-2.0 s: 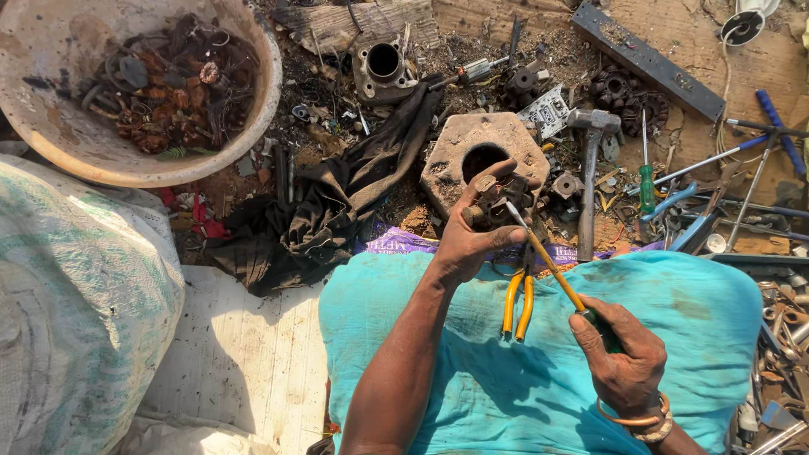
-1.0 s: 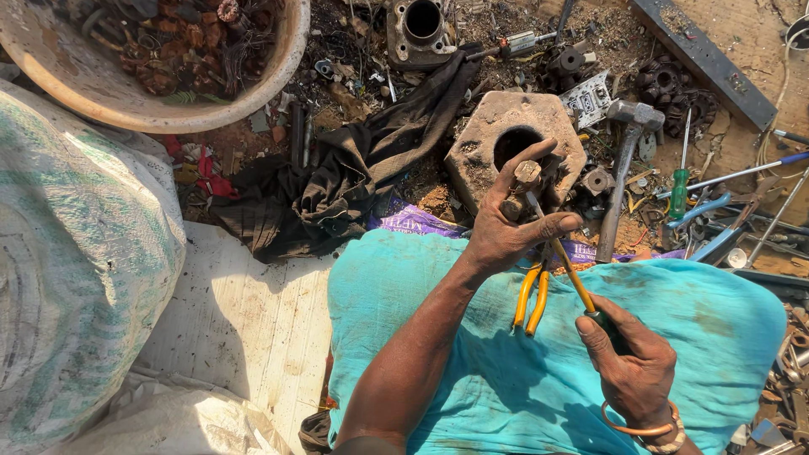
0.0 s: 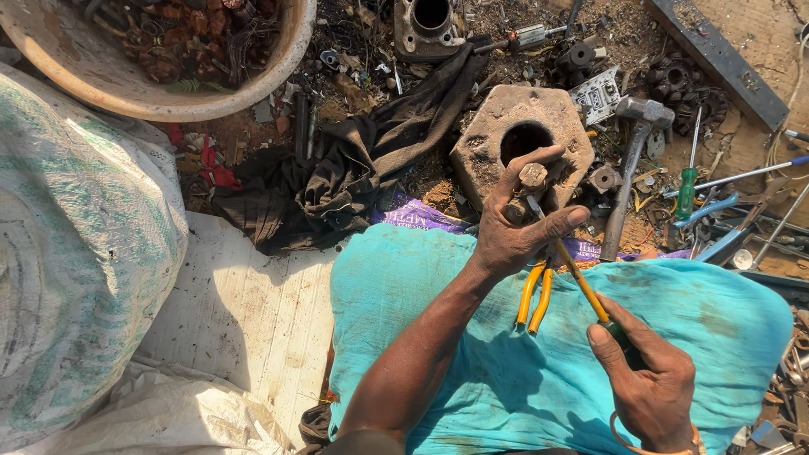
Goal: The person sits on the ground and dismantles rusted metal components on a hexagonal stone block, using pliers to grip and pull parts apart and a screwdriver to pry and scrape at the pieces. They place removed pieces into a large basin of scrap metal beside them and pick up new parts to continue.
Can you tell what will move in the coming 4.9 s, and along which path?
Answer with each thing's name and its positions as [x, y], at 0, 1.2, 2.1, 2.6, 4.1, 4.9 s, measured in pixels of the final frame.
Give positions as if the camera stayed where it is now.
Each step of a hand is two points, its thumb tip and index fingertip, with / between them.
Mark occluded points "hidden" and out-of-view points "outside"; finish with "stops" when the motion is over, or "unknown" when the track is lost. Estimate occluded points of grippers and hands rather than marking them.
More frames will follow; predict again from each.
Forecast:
rusty stator with wire coils: [536, 193] [531, 187] [540, 184] [551, 193] [499, 166] [522, 184]
long screwdriver with yellow shaft and green handle: [585, 286] [566, 269] [589, 262] [580, 259] [562, 233] [572, 229]
left hand: [579, 218]/[560, 155] [548, 208]/[551, 152] [568, 202]/[563, 150] [559, 206]/[566, 155] [539, 204]/[517, 131] [546, 230]/[550, 161]
right hand: [590, 335]/[604, 301] [587, 321]/[582, 290] [601, 311]/[608, 277] [598, 290]/[583, 296] [612, 276]/[590, 260] [590, 254]/[591, 234]

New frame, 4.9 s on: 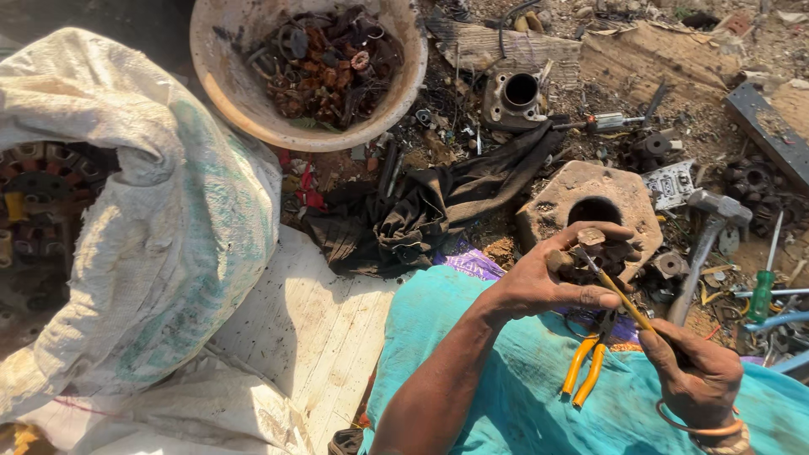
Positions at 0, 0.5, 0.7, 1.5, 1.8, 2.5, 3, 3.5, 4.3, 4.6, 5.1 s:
rusty stator with wire coils: [590, 255] [583, 259] [563, 245] [588, 273] [594, 287] [601, 294] [599, 298] [606, 312] [587, 287] [584, 290] [574, 271]
long screwdriver with yellow shaft and green handle: [632, 310] [624, 295] [592, 288] [689, 271] [682, 262] [727, 284] [734, 290] [742, 287] [640, 373] [643, 367] [622, 318]
left hand: [611, 303]/[620, 239] [567, 248]/[605, 230] [562, 227]/[589, 221] [559, 285]/[611, 221] [584, 310]/[615, 225] [569, 293]/[618, 225] [566, 289]/[618, 260] [582, 296]/[627, 283] [562, 273]/[620, 271] [581, 285]/[624, 266] [576, 252]/[602, 247]
right hand: [650, 338]/[652, 319] [651, 340]/[640, 326] [616, 329]/[598, 322] [620, 322]/[647, 319] [606, 308]/[637, 306] [616, 323]/[649, 326] [618, 314]/[662, 325] [645, 317]/[691, 323] [642, 420]/[657, 391] [657, 437]/[668, 387] [647, 380]/[649, 344]

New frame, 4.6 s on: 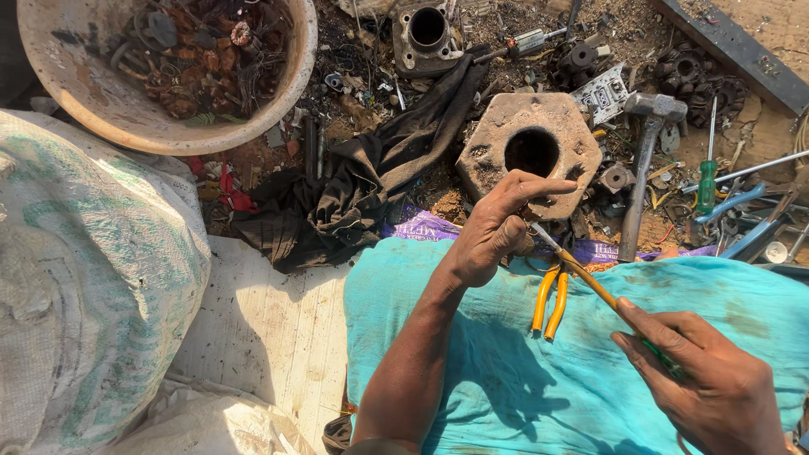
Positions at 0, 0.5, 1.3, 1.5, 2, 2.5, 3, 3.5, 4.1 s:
rusty stator with wire coils: [523, 230] [516, 210] [487, 204] [497, 202] [499, 207] [503, 215] [521, 224] [523, 220] [509, 226]
long screwdriver with yellow shaft and green handle: [599, 288] [575, 245] [551, 233] [574, 216] [520, 255] [573, 252] [606, 253] [540, 272] [589, 282]
left hand: [516, 228]/[560, 194] [513, 190]/[540, 178] [465, 184]/[508, 162] [512, 177]/[524, 170] [482, 201]/[515, 169] [533, 254]/[529, 172] [555, 271]/[548, 193] [559, 241]/[547, 189] [530, 246]/[535, 201]
right hand: [621, 351]/[624, 303] [609, 296]/[604, 262] [600, 289]/[590, 251] [609, 252]/[603, 232] [555, 294]/[525, 267] [625, 297]/[608, 256] [647, 295]/[632, 254] [555, 298]/[531, 297] [615, 288]/[606, 287]

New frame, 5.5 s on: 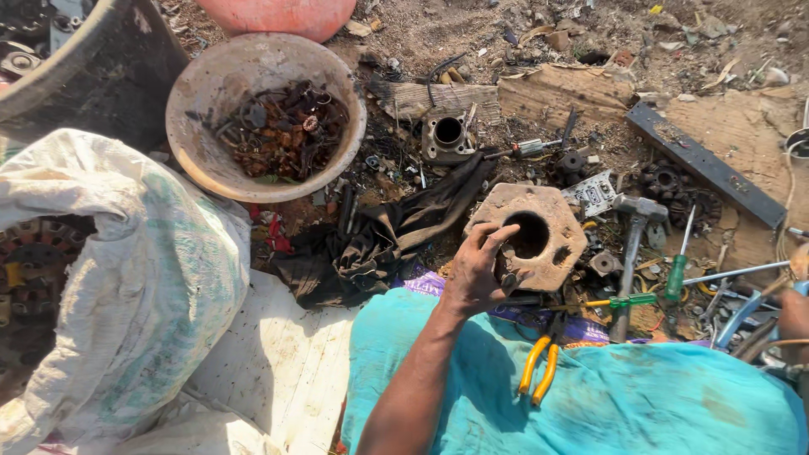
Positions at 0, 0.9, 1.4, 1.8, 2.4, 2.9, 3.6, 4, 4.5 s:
rusty stator with wire coils: [501, 268] [527, 307] [523, 313] [517, 303] [522, 307] [534, 313] [554, 317] [559, 327] [560, 323]
blue-handled metal snips: hidden [595, 365] [588, 377] [695, 288] stops
left hand: [531, 276]/[514, 225] [552, 355]/[556, 278] [547, 364]/[559, 289] [544, 360]/[552, 279] [550, 361]/[547, 264] [557, 360]/[559, 256] [561, 333]/[570, 261] [560, 332]/[573, 275] [579, 362]/[574, 267]

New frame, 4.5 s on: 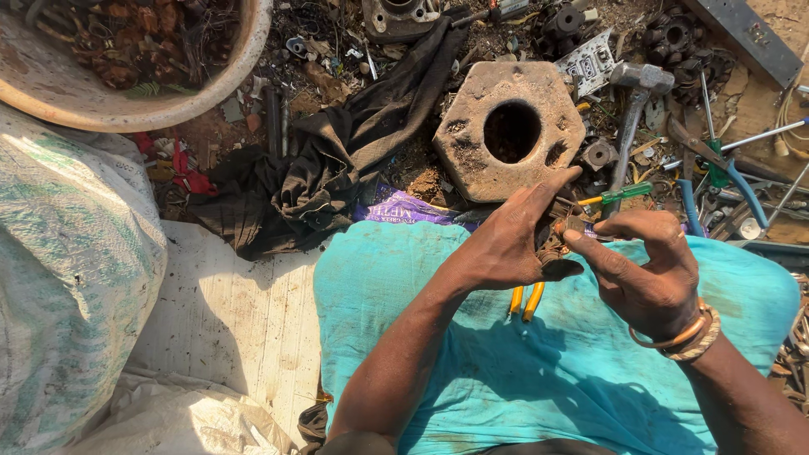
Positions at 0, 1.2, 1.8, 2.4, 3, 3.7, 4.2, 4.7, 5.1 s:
rusty stator with wire coils: [560, 235] [544, 206] [541, 214] [515, 207] [526, 220] [521, 218] [535, 225] [534, 237] [509, 213]
left hand: [580, 275]/[579, 165] [561, 233]/[552, 160] [533, 174]/[529, 170] [493, 159]/[503, 161] [521, 173]/[534, 183] [508, 167]/[522, 177] [527, 180]/[525, 179] [525, 198]/[533, 194] [486, 160]/[501, 167]
right hand: [598, 253]/[574, 242] [572, 250]/[589, 238] [561, 249]/[571, 237] [541, 253]/[542, 236] [547, 252]/[540, 231] [540, 252]/[540, 227] [558, 228]/[560, 213] [560, 240]/[553, 232] [541, 277]/[537, 260]

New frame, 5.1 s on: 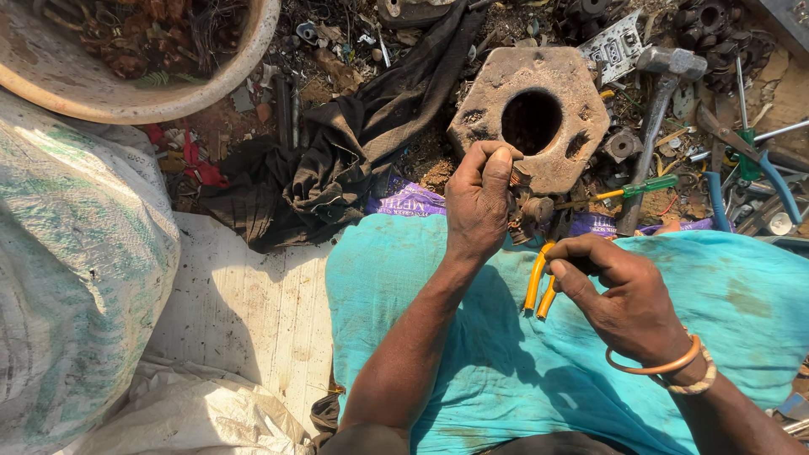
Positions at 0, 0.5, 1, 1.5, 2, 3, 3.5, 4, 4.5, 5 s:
rusty stator with wire coils: [526, 207] [524, 184] [522, 200] [527, 221] [530, 263] [499, 218] [508, 234] [526, 237] [531, 236] [536, 236]
long screwdriver with yellow shaft and green handle: [618, 193] [618, 193] [618, 193] [618, 193] [618, 193] [601, 215] [585, 273] [608, 279] [599, 289] [599, 277]
left hand: [503, 152]/[518, 159] [498, 145]/[503, 146] [510, 152]/[535, 162] [526, 166]/[550, 185] [545, 215]/[560, 222] [499, 165]/[520, 179] [516, 174]/[537, 192] [537, 181]/[548, 198] [543, 179]/[551, 187] [548, 184]/[548, 190]
right hand: [557, 273]/[553, 256] [532, 271]/[522, 265] [545, 234]/[552, 195] [537, 252]/[540, 229] [538, 288]/[538, 256] [607, 222]/[594, 210] [595, 304]/[585, 261] [633, 310]/[616, 279] [615, 314]/[594, 284] [611, 299]/[596, 275]

